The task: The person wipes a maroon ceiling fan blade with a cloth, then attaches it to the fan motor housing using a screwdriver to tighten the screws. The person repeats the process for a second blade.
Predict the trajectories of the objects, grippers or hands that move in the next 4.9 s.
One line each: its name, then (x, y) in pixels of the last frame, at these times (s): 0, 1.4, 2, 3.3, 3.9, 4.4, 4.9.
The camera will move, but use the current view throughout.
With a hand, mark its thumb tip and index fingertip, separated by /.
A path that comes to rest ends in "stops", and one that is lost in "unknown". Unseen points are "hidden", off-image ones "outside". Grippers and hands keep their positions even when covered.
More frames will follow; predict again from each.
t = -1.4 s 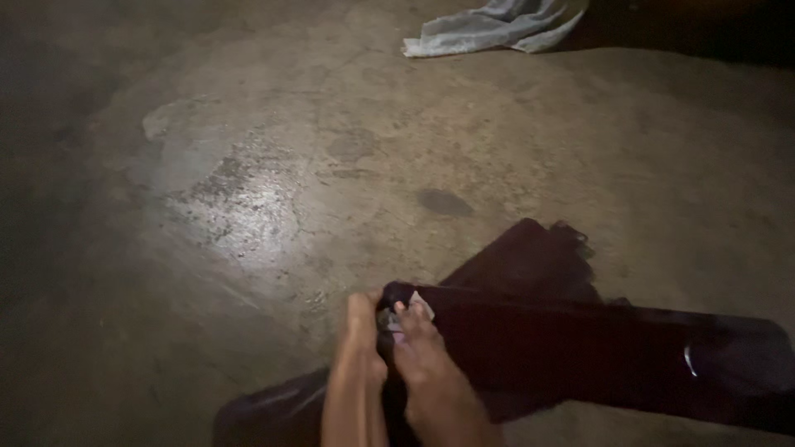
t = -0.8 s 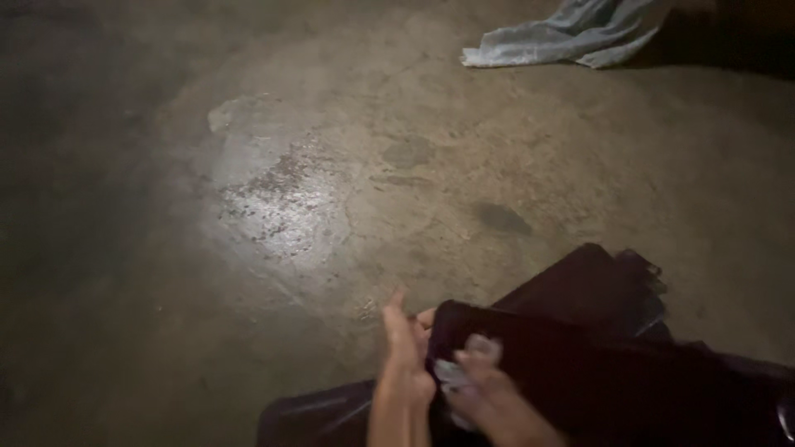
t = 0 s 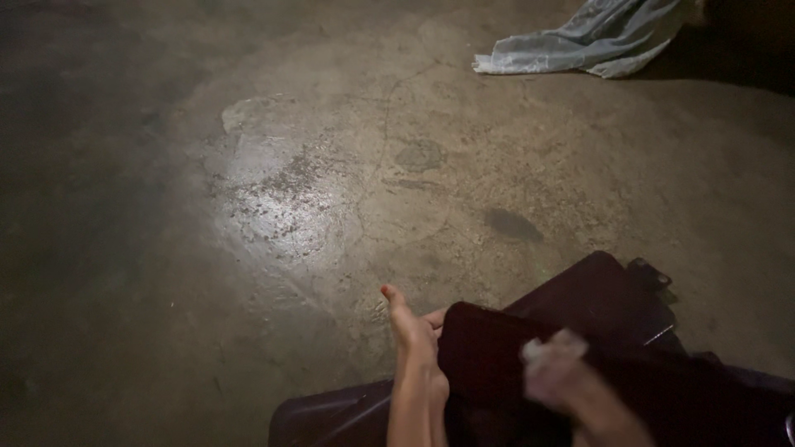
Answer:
maroon ceiling fan blade: (627, 395) (668, 405) (660, 402) (577, 380) (571, 375) (565, 376) (562, 376)
small pastel wiping cloth: (549, 363) (526, 325) (688, 358) (575, 373) (683, 403) (719, 418) outside
left hand: (384, 289)/(451, 313) (434, 293)/(435, 306) (434, 294)/(444, 313) (456, 281)/(422, 275) (637, 318)/(583, 298) (629, 399)/(592, 303) (630, 398)/(591, 305)
right hand: (555, 389)/(522, 355) (534, 365)/(511, 334) (669, 402)/(682, 364) (570, 417)/(550, 370) outside/(665, 410) outside/(688, 417) outside/(779, 440)

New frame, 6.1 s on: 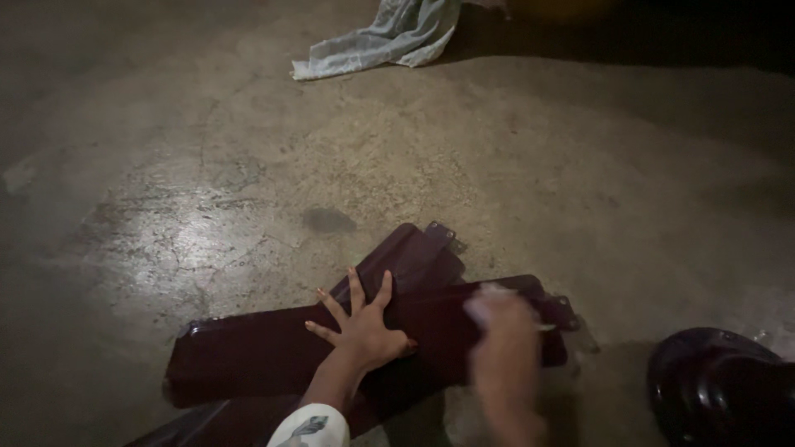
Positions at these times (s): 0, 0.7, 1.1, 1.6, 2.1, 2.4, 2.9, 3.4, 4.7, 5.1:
small pastel wiping cloth: (497, 305) (437, 303) (511, 286) (448, 300) (544, 313) (482, 340) (558, 329) (537, 292) (474, 297) (473, 292)
left hand: (414, 343)/(387, 274) (402, 333)/(384, 272) (406, 347)/(381, 276) (405, 340)/(384, 273) (413, 342)/(383, 272) (410, 343)/(383, 273) (412, 338)/(382, 273) (413, 340)/(383, 273) (359, 286)/(338, 263) (155, 330)/(160, 342)
right hand: (495, 336)/(476, 304) (434, 312)/(423, 305) (520, 314)/(494, 279) (459, 327)/(431, 297) (537, 343)/(519, 315) (483, 369)/(459, 359) (570, 361)/(553, 332) (539, 313)/(542, 285) (462, 327)/(465, 303) (461, 323)/(464, 297)

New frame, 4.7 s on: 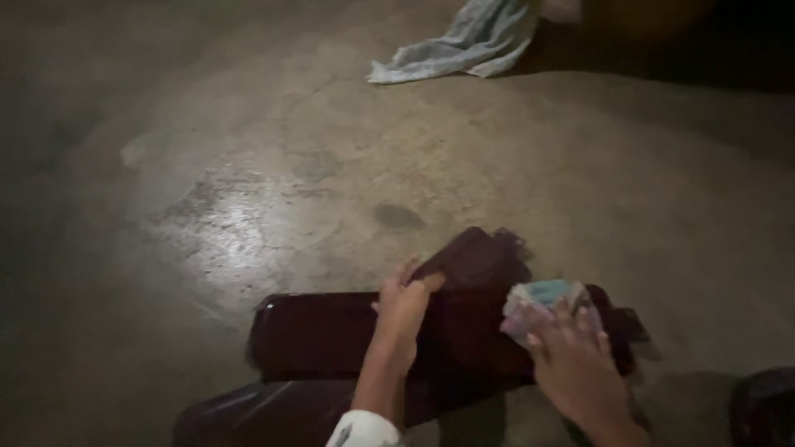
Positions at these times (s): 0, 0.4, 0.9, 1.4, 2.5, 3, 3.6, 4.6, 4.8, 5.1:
maroon ceiling fan blade: (441, 333) (439, 327) (447, 336) (455, 336) (459, 325) (473, 291) (473, 276) (481, 311) (481, 311) (471, 314)
small pastel wiping cloth: (547, 309) (543, 304) (383, 299) (309, 322) (397, 324) (587, 256) (600, 278) (498, 290) (360, 293) (462, 333)
left hand: (439, 282)/(414, 258) (253, 297)/(252, 309) (230, 324)/(270, 299) (252, 326)/(268, 319) (268, 319)/(273, 322) (295, 277)/(292, 268) (279, 248)/(300, 234) (279, 258)/(328, 229) (277, 261)/(326, 236) (268, 269)/(318, 243)
right hand: (532, 337)/(534, 314) (528, 333)/(532, 308) (379, 320)/(378, 293) (332, 370)/(298, 348) (412, 357)/(398, 337) (594, 287)/(587, 253) (629, 320)/(609, 280) (477, 311)/(483, 286) (377, 329)/(353, 305) (501, 363)/(479, 337)

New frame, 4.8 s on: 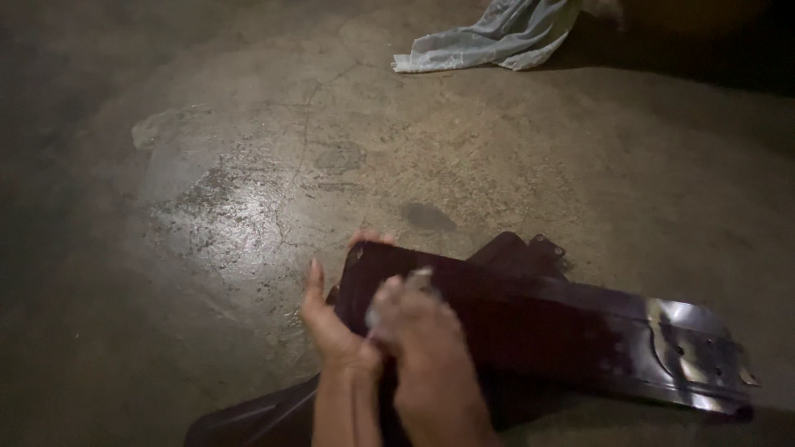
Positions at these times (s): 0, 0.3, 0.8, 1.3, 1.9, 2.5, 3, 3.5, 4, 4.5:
maroon ceiling fan blade: (537, 327) (525, 329) (525, 321) (533, 323) (519, 319) (514, 329) (510, 325) (507, 325) (500, 324) (494, 316)
small pastel wiping cloth: (397, 302) (500, 344) (542, 284) (408, 250) (364, 262) (459, 333) (362, 301) (374, 275) (552, 322) (349, 276)
left hand: (309, 266)/(363, 239) (297, 273)/(353, 245) (298, 272)/(355, 238) (295, 278)/(364, 235) (282, 304)/(353, 262) (275, 313)/(358, 253) (269, 310)/(358, 260) (263, 306)/(349, 259) (263, 314)/(347, 251) (258, 310)/(313, 279)
right hand: (417, 341)/(390, 314) (546, 379)/(520, 349) (538, 295)/(548, 276) (405, 264)/(395, 241) (402, 281)/(350, 260) (504, 372)/(441, 347) (371, 350)/(341, 342) (395, 292)/(362, 269) (551, 343)/(531, 315) (362, 301)/(332, 274)

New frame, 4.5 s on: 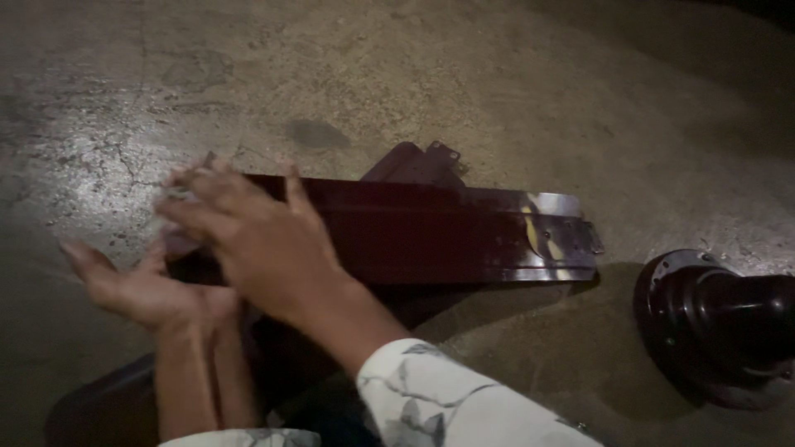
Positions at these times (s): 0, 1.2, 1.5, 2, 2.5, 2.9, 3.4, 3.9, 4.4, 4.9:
maroon ceiling fan blade: (379, 232) (392, 237) (381, 239) (394, 253) (396, 254) (410, 246) (409, 258) stops
small pastel wiping cloth: (189, 205) (454, 226) (576, 239) (571, 242) (575, 240) (449, 208) (570, 218) (499, 210) (576, 238) (582, 255)
left hand: (70, 262)/(158, 219) (61, 276)/(170, 185) (74, 275)/(168, 195) (197, 240)/(195, 264) (457, 301)/(425, 193) (416, 264)/(425, 181) (449, 303)/(418, 204) (432, 285)/(418, 204) (446, 295)/(421, 203) (446, 292)/(418, 205)
right hand: (212, 231)/(164, 205) (473, 250)/(448, 228) (579, 250)/(573, 227) (568, 256)/(564, 231) (571, 256)/(567, 231) (466, 246)/(448, 220) (570, 234)/(560, 216) (514, 231)/(490, 218) (565, 276)/(572, 238) (564, 278)/(573, 251)

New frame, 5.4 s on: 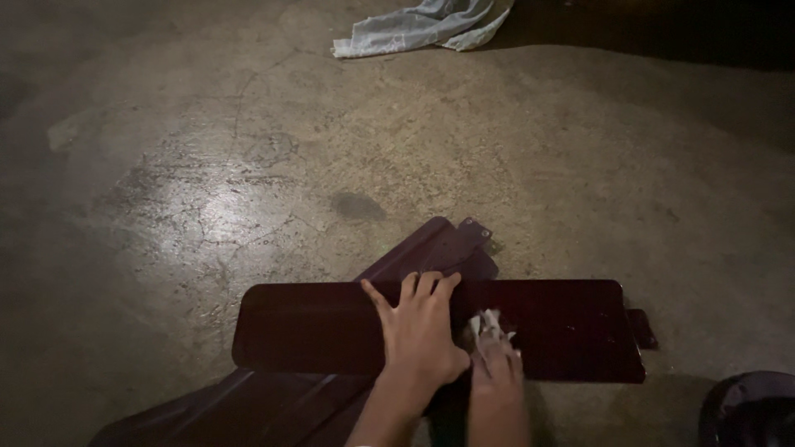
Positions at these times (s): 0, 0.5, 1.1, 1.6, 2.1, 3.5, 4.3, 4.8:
maroon ceiling fan blade: (439, 329) (444, 334) (430, 335) (428, 339) (439, 330) (481, 350) (488, 340) (484, 343)
small pastel wiping cloth: (491, 329) (619, 311) (625, 312) (604, 313) (327, 305) (443, 340) (487, 307) (412, 429)
left hand: (455, 357)/(449, 282) (479, 377)/(450, 274) (297, 277)/(256, 275) (262, 300)/(265, 296) (249, 307)/(254, 302) (326, 332)/(301, 333) (329, 328)/(310, 332) (326, 324)/(310, 314)
right hand: (490, 356)/(484, 337) (623, 348)/(608, 309) (624, 364)/(608, 318) (597, 351)/(575, 307) (317, 333)/(300, 310) (480, 377)/(429, 360) (489, 360)/(464, 318) outside

